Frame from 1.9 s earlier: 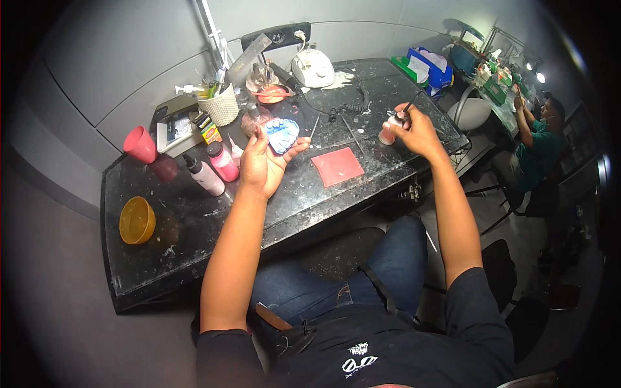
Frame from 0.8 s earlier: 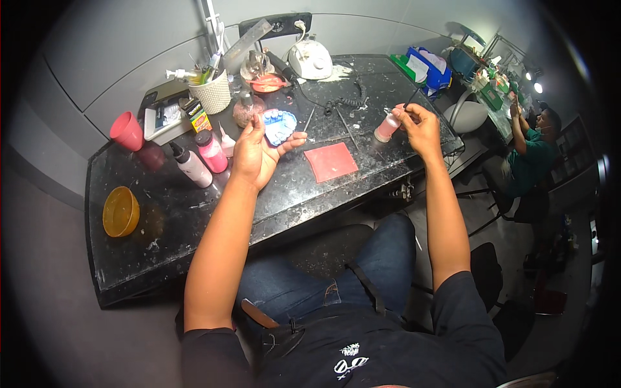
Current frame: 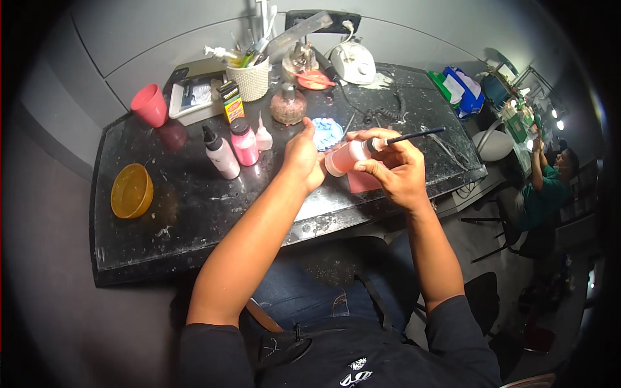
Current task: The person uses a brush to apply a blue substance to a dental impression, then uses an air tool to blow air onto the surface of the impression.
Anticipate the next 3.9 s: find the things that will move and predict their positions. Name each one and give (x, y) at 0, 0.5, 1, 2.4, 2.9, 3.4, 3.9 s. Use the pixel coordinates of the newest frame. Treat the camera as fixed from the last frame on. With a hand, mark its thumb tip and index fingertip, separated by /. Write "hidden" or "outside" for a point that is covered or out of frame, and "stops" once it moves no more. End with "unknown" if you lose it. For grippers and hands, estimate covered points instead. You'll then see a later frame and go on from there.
blue dental cast: (326, 133) (329, 131) (326, 130) (313, 121) stops
small bottle of pale pink liquid: (346, 158) (342, 160) (346, 157) (345, 149) (344, 152) (351, 145) (338, 150)
black-handled brush with bottle cap: (400, 139) (397, 140) (395, 145) (382, 113) (379, 111) (373, 106) (367, 110)
left hand: (304, 115)/(330, 120) (307, 112)/(324, 118) (298, 116)/(314, 118) (282, 117)/(304, 117) (287, 119)/(306, 118) (287, 116)/(304, 114) (285, 117)/(298, 114)
right hand: (359, 161)/(365, 138) (363, 158)/(365, 133) (366, 155)/(367, 136) (351, 122)/(368, 130) (341, 121)/(366, 132) (364, 106)/(366, 127) (345, 126)/(356, 134)

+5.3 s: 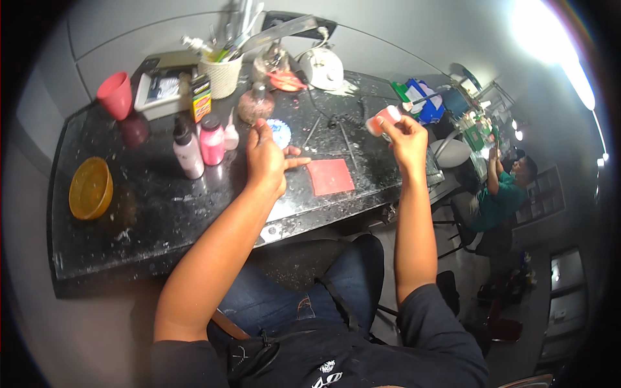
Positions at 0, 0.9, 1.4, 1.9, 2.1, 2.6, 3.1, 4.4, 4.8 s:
blue dental cast: (278, 134) (279, 138) (280, 152) (227, 271) (217, 288) (248, 299) (274, 297) (257, 290) (265, 299)
small bottle of pale pink liquid: (382, 120) (407, 123) stops
metal air blow gun: hidden (381, 212) (409, 246) (384, 307) (359, 328) (360, 328) (368, 324) (379, 321) (368, 325)
left hand: (260, 116)/(276, 122) (269, 117)/(293, 120) (267, 121)/(299, 130) (191, 252)/(236, 233) (183, 272)/(223, 253) (219, 286)/(258, 263) (249, 291)/(278, 262) (218, 289)/(261, 249) (224, 304)/(260, 260)
right hand: (379, 120)/(385, 121) (379, 210)/(384, 210) (408, 236)/(402, 227) (373, 311)/(376, 305) (349, 332)/(353, 328) (351, 332)/(352, 330) (359, 329)/(360, 325) (366, 327)/(368, 322) (358, 331)/(360, 325)

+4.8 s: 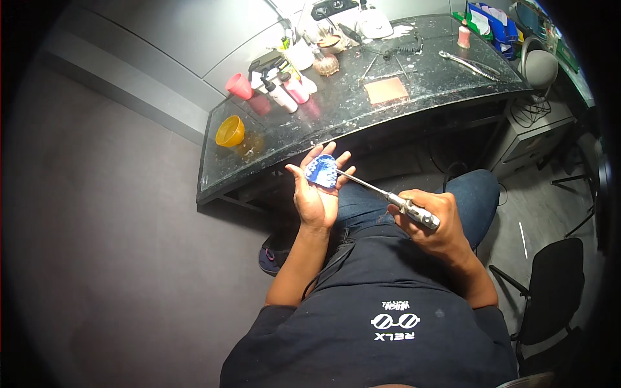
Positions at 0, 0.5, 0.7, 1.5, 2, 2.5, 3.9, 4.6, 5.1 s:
blue dental cast: (322, 172) (328, 176) (323, 171) (331, 169) (331, 173) (339, 172) (342, 174) (341, 170) (341, 169)
metal air blow gun: (410, 209) (415, 214) (419, 222) (394, 218) (395, 218) (417, 203) stops
left hand: (285, 163)/(319, 142) (294, 166)/(331, 147) (290, 162)/(323, 142) (336, 185)/(334, 149) (336, 187)/(335, 154) (336, 188)/(342, 155) (340, 189)/(345, 155) (340, 180)/(342, 149) (338, 175)/(341, 150)
right hand: (398, 213)/(398, 203) (401, 221)/(398, 212) (400, 232)/(399, 220) (392, 232)/(386, 224) (388, 232)/(400, 225) (405, 217)/(410, 209) (401, 219)/(407, 209) stops

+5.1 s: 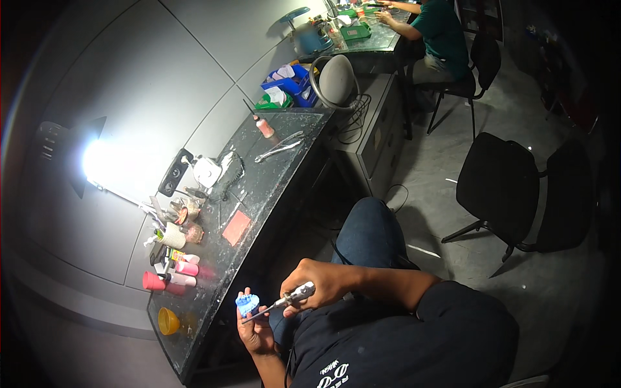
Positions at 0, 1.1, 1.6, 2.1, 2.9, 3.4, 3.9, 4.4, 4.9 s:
blue dental cast: (247, 305) (246, 308) (243, 309) (241, 309) (238, 313) (238, 313) (237, 313) (237, 315) (248, 327)
metal air blow gun: (295, 294) (297, 292) (297, 292) (297, 292) (296, 293) (292, 288) (293, 291) (293, 293) (295, 316)
left hand: (247, 311)/(240, 291) (230, 314)/(236, 294) (227, 315)/(238, 293) (225, 315)/(239, 293) (221, 318)/(237, 294) (222, 317)/(235, 295) (223, 317)/(234, 295) (221, 318)/(234, 296) (232, 327)/(236, 311)
right hand: (291, 313)/(293, 303) (292, 311)/(293, 300) (291, 311)/(300, 299) (292, 311)/(301, 299) (292, 310)/(294, 299) (289, 300)/(285, 293) (289, 303)/(287, 294) (291, 306)/(292, 297) (298, 326)/(298, 315)

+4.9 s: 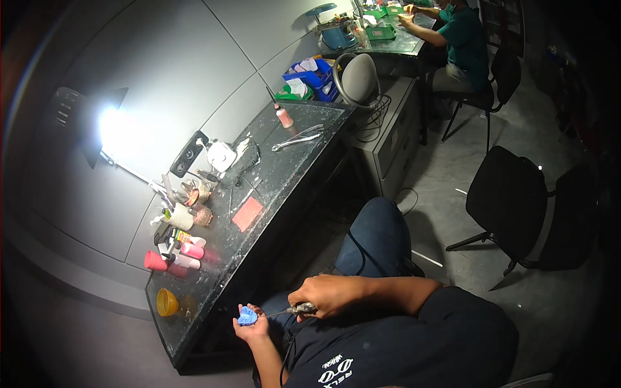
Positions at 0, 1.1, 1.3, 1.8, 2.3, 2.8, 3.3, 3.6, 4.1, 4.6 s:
blue dental cast: (247, 316) (256, 316) (256, 313) (258, 316) (260, 316) (257, 316) (257, 308) (260, 303) (261, 304) (258, 309)
metal air blow gun: (301, 308) (308, 317) (318, 302) (337, 302) (339, 294) (337, 292) (337, 285) stops
left hand: (231, 316)/(237, 300) (238, 312)/(244, 298) (239, 308)/(245, 295) (242, 310)/(249, 297) (245, 311)/(251, 298) (242, 310)/(249, 297) (238, 305)/(251, 292) (239, 303)/(253, 290) (243, 298)/(254, 288) (242, 305)/(251, 290)
right hand: (303, 319)/(303, 308) (307, 327)/(308, 319) (316, 314)/(320, 305) (337, 311)/(338, 304) (333, 307)/(338, 297) (333, 304)/(339, 295) (332, 303)/(336, 293) (328, 301)/(332, 291) (332, 299)/(332, 291) (331, 296)/(336, 288)

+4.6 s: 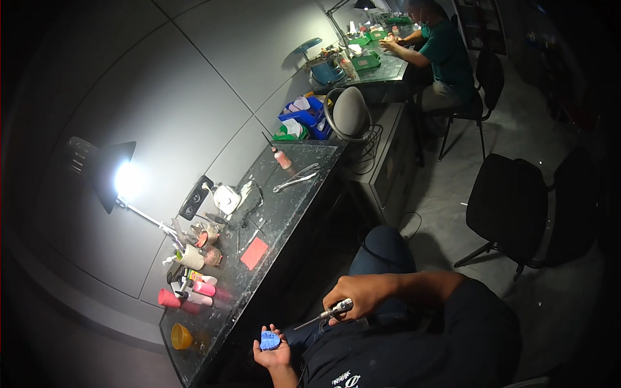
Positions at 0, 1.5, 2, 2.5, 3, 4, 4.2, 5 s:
metal air blow gun: (337, 309) (319, 346) (319, 349) (320, 350) (319, 344) (319, 337) (317, 334) (316, 329)
right hand: (333, 323)/(337, 315) (319, 348)/(304, 342) (318, 351)/(309, 344) (320, 351)/(307, 344) (321, 348)/(307, 341) (315, 337)/(304, 332) (318, 338)/(306, 335) (318, 333)/(310, 331)

